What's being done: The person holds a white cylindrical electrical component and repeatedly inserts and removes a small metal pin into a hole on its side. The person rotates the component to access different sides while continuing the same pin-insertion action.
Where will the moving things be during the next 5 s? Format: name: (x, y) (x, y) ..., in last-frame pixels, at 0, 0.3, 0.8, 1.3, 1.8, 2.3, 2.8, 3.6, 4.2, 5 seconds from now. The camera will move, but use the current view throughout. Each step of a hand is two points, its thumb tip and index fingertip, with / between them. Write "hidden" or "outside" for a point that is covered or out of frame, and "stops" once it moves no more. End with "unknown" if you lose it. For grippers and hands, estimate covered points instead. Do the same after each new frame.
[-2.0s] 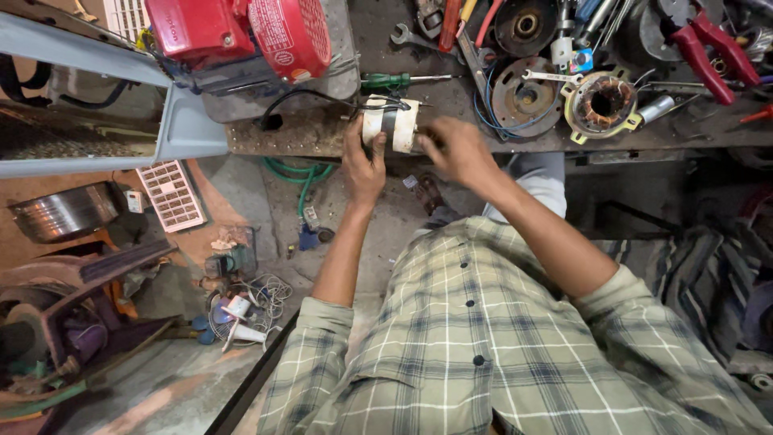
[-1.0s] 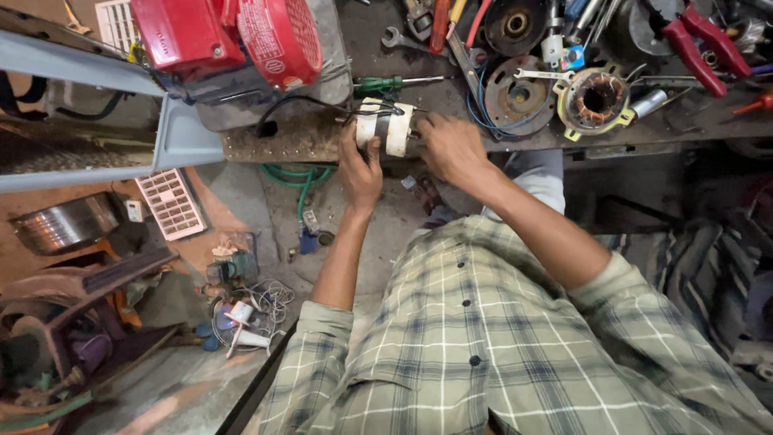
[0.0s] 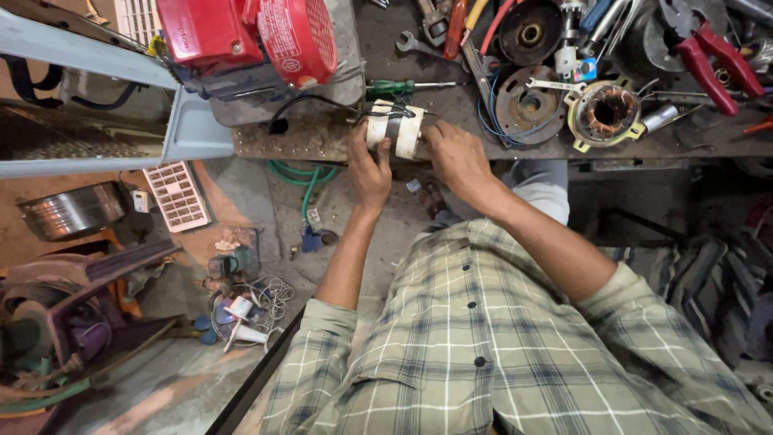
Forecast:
white cylindrical motor with black band: (395, 128) (394, 127) (395, 128) (398, 125) (401, 125) (406, 117) (411, 113) (412, 111) (410, 111) (410, 118)
left hand: (387, 140)/(366, 123) (386, 140)/(366, 123) (417, 151)/(367, 121) (419, 146)/(370, 118) (424, 143)/(374, 119) (429, 134)/(381, 107) (433, 130)/(384, 102) (433, 130)/(382, 102) (434, 123)/(383, 97) (433, 137)/(383, 112)
right hand: (434, 146)/(429, 135) (421, 134)/(428, 142) (425, 134)/(431, 143) (435, 142)/(436, 135) (437, 148)/(440, 134) (445, 130)/(438, 113) (451, 128)/(441, 110) (445, 121)/(445, 111) (453, 121)/(445, 105) (438, 119)/(438, 132)

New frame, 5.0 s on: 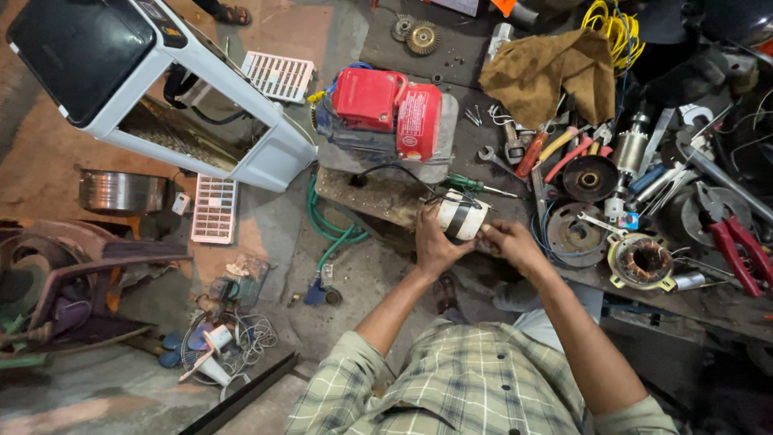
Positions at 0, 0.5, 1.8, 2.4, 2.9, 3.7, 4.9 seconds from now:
white cylindrical motor with black band: (461, 216) (461, 216) (445, 231) (449, 226) (449, 227) (452, 224) (456, 219)
left hand: (475, 238)/(441, 204) (475, 237)/(441, 203) (459, 246)/(437, 210) (462, 264)/(438, 237) (460, 253)/(425, 209) (462, 250)/(429, 204) (469, 240)/(434, 202)
right hand: (482, 225)/(479, 236) (485, 237)/(484, 223) (517, 274)/(521, 258) (556, 240)/(560, 234) (524, 254)/(522, 242) (527, 250)/(530, 241) (495, 239)/(498, 236)

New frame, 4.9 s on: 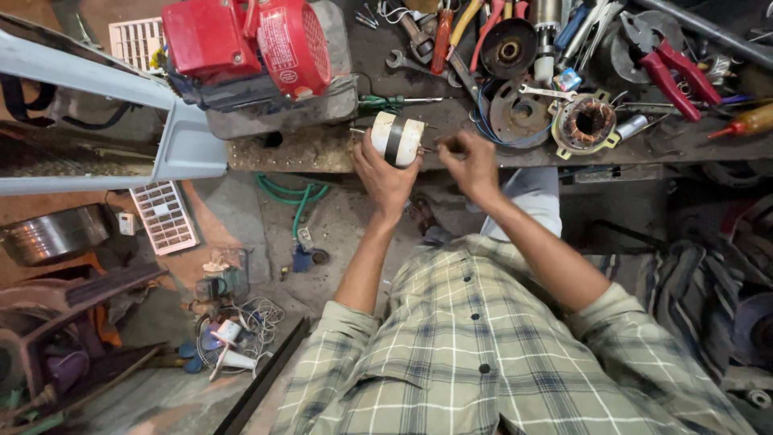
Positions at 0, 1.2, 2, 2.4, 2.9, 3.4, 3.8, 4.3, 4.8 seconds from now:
right hand: (442, 146)/(444, 141) (433, 157)/(431, 150) (428, 164)/(427, 151) (425, 159)/(424, 148) (418, 163)/(421, 150) (415, 160)/(416, 151) (478, 148)/(469, 136) (472, 147)/(473, 137) (431, 157)/(433, 152)

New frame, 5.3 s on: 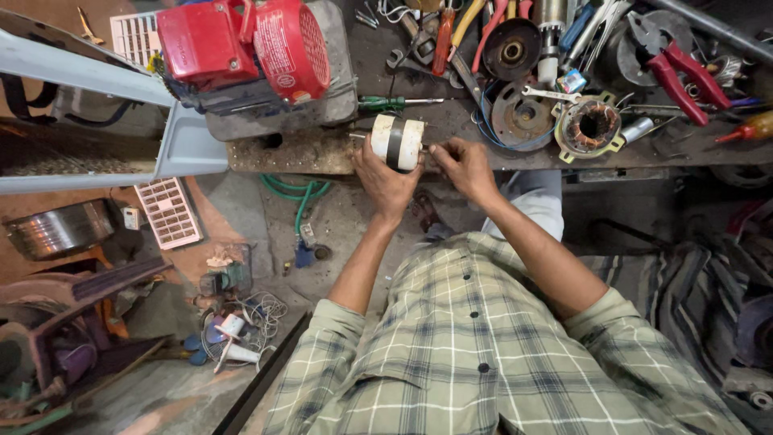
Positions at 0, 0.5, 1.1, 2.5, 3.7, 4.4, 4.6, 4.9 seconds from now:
white cylindrical motor with black band: (396, 143) (402, 136) (406, 128) (414, 124) (417, 127) (419, 137) (417, 140) (413, 142)
left hand: (422, 158)/(368, 135) (424, 152)/(371, 129) (427, 141)/(375, 121) (436, 140)/(384, 116) (437, 142)/(387, 120) (437, 153)/(387, 130) stops
right hand: (433, 148)/(437, 158) (438, 151)/(438, 141) (438, 126)/(436, 145) (447, 139)/(449, 132) (451, 131)/(454, 139) (453, 139)/(451, 161) (449, 141)/(450, 162) (446, 161)/(445, 149)

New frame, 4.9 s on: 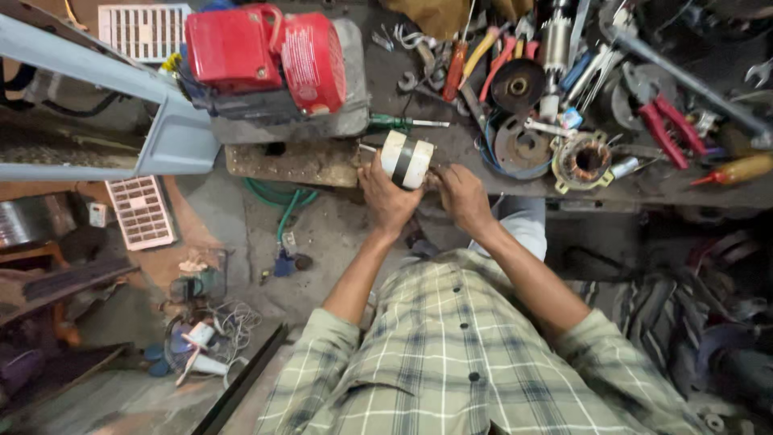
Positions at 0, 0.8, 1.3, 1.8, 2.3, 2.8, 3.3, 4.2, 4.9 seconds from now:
small silver spanner: (551, 128) (510, 145) (487, 154) (441, 166) (429, 171) (432, 175) (429, 176) (439, 188) (432, 187)
left hand: (426, 178)/(379, 151) (424, 181)/(380, 145) (420, 174)/(385, 130) (422, 174)/(385, 131) (418, 177)/(382, 131) (418, 176)/(382, 134) (413, 177)/(378, 134) (414, 172)/(377, 133) (404, 179)/(375, 134)
right hand: (438, 181)/(437, 170) (521, 144)/(521, 134) (501, 167)/(483, 146) (445, 181)/(436, 166) (442, 185)/(434, 175) (433, 180)/(429, 176) (432, 176)/(425, 179) (427, 197)/(427, 182) (441, 203)/(436, 192)

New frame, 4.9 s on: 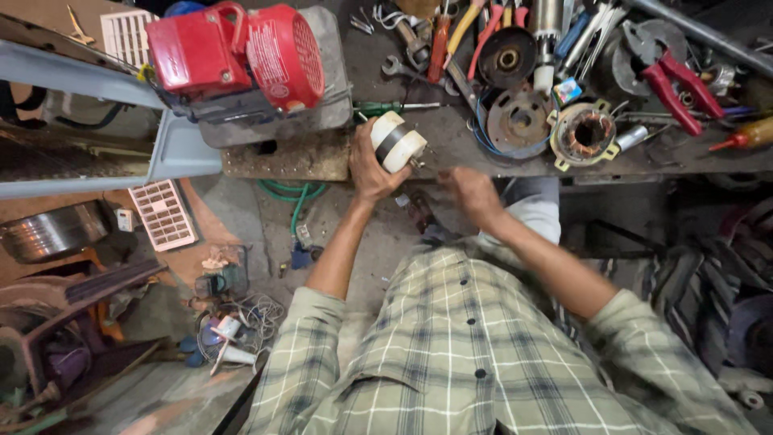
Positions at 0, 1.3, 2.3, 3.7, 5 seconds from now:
small silver spanner: (432, 172) (428, 174) (441, 159) (419, 168) (395, 197)
left hand: (409, 164)/(375, 119) (411, 163)/(374, 121) (413, 165)/(377, 122) (410, 151)/(365, 115) (426, 155)/(381, 118)
right hand: (450, 185)/(443, 175) (442, 200)/(431, 186) (463, 158)/(462, 152) (426, 203)/(411, 185) (416, 224)/(410, 215)

